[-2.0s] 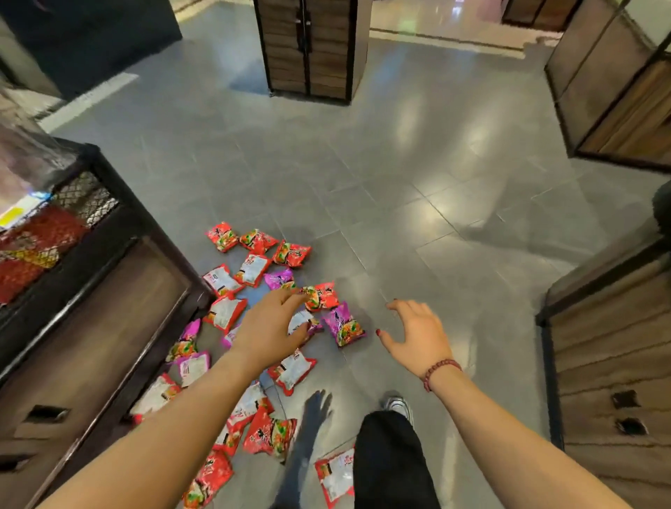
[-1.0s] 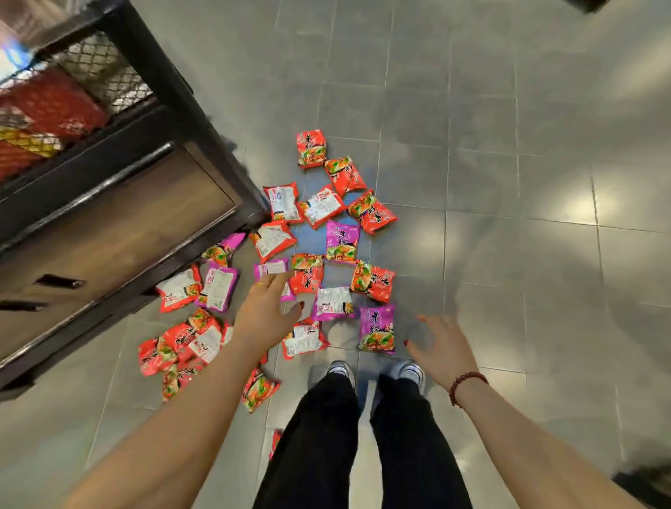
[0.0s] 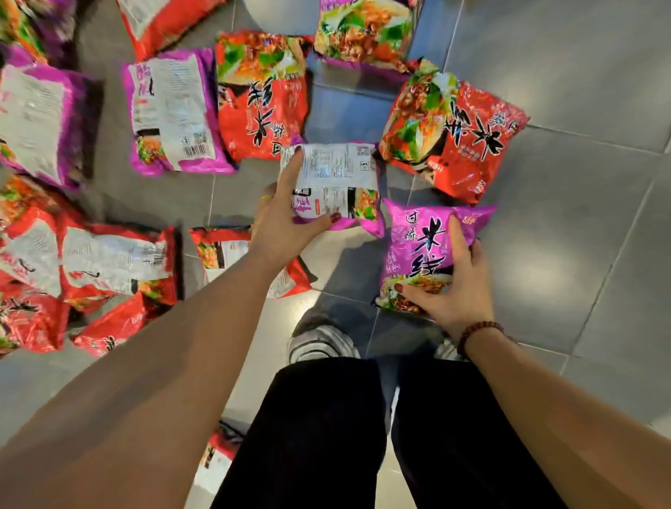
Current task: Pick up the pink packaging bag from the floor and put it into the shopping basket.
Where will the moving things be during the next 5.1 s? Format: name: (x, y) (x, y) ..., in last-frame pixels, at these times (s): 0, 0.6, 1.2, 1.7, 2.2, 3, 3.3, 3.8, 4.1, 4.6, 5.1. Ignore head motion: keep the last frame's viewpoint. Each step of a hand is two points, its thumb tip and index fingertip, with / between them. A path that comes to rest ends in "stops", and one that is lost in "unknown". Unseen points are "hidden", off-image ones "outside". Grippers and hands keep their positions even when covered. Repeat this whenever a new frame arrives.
pink noodle bag, white back label showing: (331, 187) (232, 220) hidden hidden hidden hidden hidden hidden hidden hidden outside
pink noodle bag, printed front showing: (430, 257) (450, 250) hidden hidden hidden hidden hidden hidden hidden hidden outside
left hand: (337, 216)/(301, 151) (221, 261)/(180, 198) unknown
right hand: (396, 286)/(454, 211) (425, 298)/(482, 177) unknown

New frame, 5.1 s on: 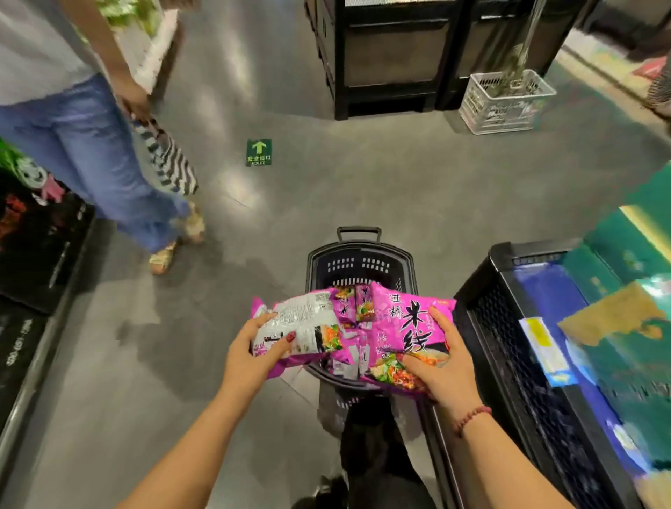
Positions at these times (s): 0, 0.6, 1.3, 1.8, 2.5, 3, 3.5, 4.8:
pink noodle bag, white back label showing: (301, 329) (345, 266) (342, 314) (342, 307) (339, 305) (339, 305) (339, 305) hidden
pink noodle bag, printed front showing: (409, 338) (408, 269) (369, 303) (370, 307) (372, 306) (372, 306) (372, 306) hidden
left hand: (289, 340)/(279, 319) (336, 261)/(341, 248) (344, 307)/(349, 304) (351, 328)/(354, 297) (354, 305)/(358, 287) (359, 285)/(375, 272) (390, 419)/(427, 421) unknown
right hand: (400, 362)/(425, 311) (400, 277)/(420, 251) (366, 313)/(375, 293) (358, 325)/(369, 299) (374, 313)/(381, 299) (376, 311)/(396, 302) (390, 488)/outside unknown

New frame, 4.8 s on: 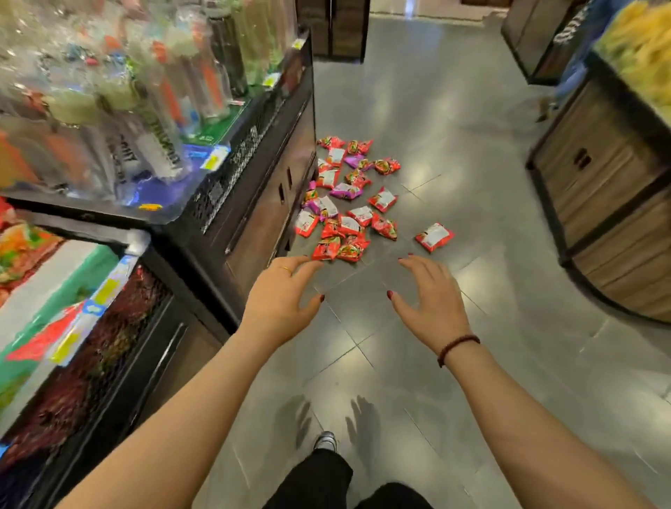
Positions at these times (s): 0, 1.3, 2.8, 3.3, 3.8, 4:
left hand: (319, 298)/(316, 264) (417, 105)/(414, 93) (402, 62)/(391, 62) (373, 97)/(362, 100) (355, 170)/(343, 173) (352, 185)/(340, 187)
right hand: (391, 293)/(400, 262) (461, 107)/(466, 98) (417, 53)/(410, 49) (382, 82)/(375, 81) (367, 149)/(362, 148) (367, 163)/(359, 158)

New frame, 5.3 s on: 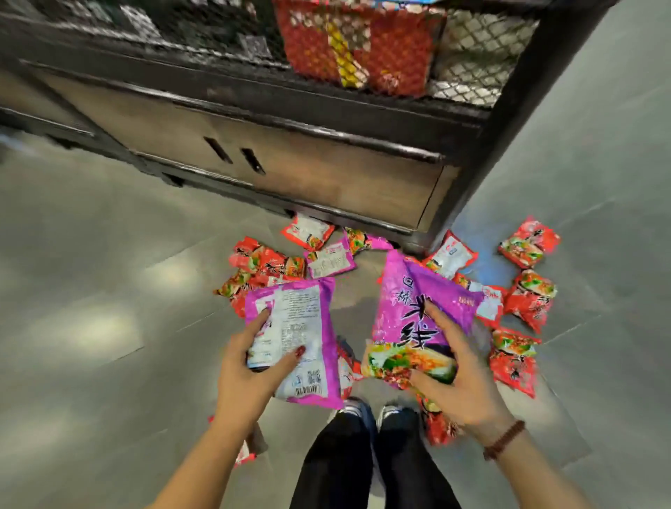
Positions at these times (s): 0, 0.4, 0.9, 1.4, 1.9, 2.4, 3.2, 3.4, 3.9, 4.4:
pink noodle bag, white back label showing: (295, 340) outside outside outside outside outside outside outside outside outside
pink noodle bag, printed front showing: (417, 323) (290, 474) outside outside outside outside outside outside outside outside
left hand: (303, 355)/(275, 313) outside outside outside outside outside outside outside outside outside
right hand: (404, 379)/(414, 305) outside/(273, 450) outside outside outside outside outside outside outside outside

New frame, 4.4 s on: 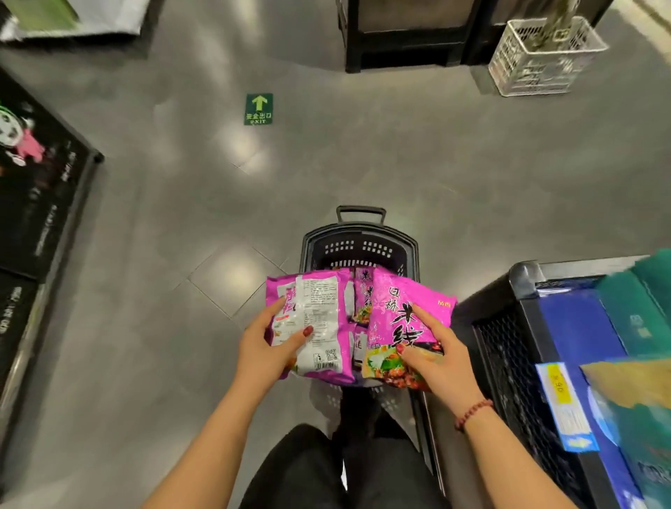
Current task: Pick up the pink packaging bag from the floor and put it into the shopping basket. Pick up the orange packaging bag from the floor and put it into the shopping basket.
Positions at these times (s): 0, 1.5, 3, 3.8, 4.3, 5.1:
pink noodle bag, white back label showing: (311, 324) (336, 322) (360, 355) hidden hidden hidden
pink noodle bag, printed front showing: (407, 330) (368, 321) (397, 356) hidden hidden hidden
left hand: (308, 331)/(288, 299) (347, 337)/(344, 308) (459, 465)/(485, 444) unknown
right hand: (400, 353)/(408, 308) (358, 340)/(368, 314) outside unknown

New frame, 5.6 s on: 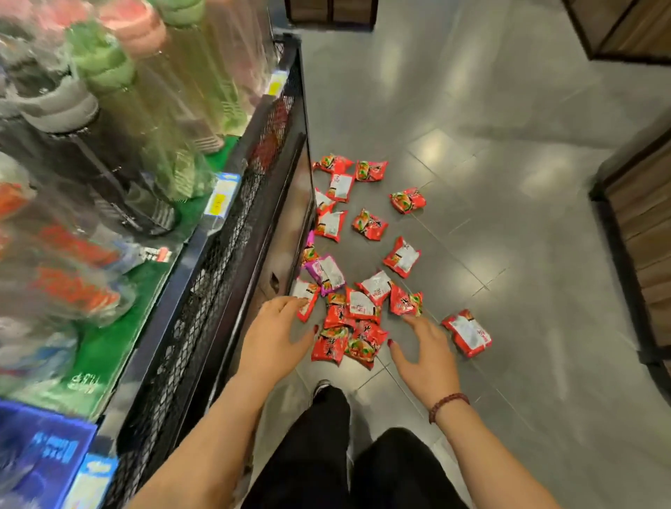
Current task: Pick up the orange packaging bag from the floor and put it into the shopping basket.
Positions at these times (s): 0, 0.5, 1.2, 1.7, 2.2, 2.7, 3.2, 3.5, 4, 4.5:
orange noodle bag: (330, 344) (330, 344) (332, 345) (335, 348) (336, 319) (311, 268) (269, 234) (267, 276) (280, 495) outside
orange noodle bag: (366, 343) (366, 343) (366, 343) (365, 343) (377, 313) (376, 249) (348, 216) (326, 222) (285, 355) outside
left hand: (312, 330)/(304, 303) (329, 307)/(319, 298) (333, 347)/(321, 328) (339, 350)/(329, 330) (339, 316)/(333, 297) (317, 265)/(303, 241) (279, 234)/(239, 204) (290, 276)/(227, 261) (321, 486)/outside outside
right hand: (390, 341)/(398, 316) (374, 318)/(380, 303) (359, 348)/(373, 329) (357, 348)/(362, 330) (371, 323)/(377, 295) (370, 261)/(377, 223) (356, 230)/(345, 180) (348, 235)/(312, 187) (322, 364)/(255, 348) outside

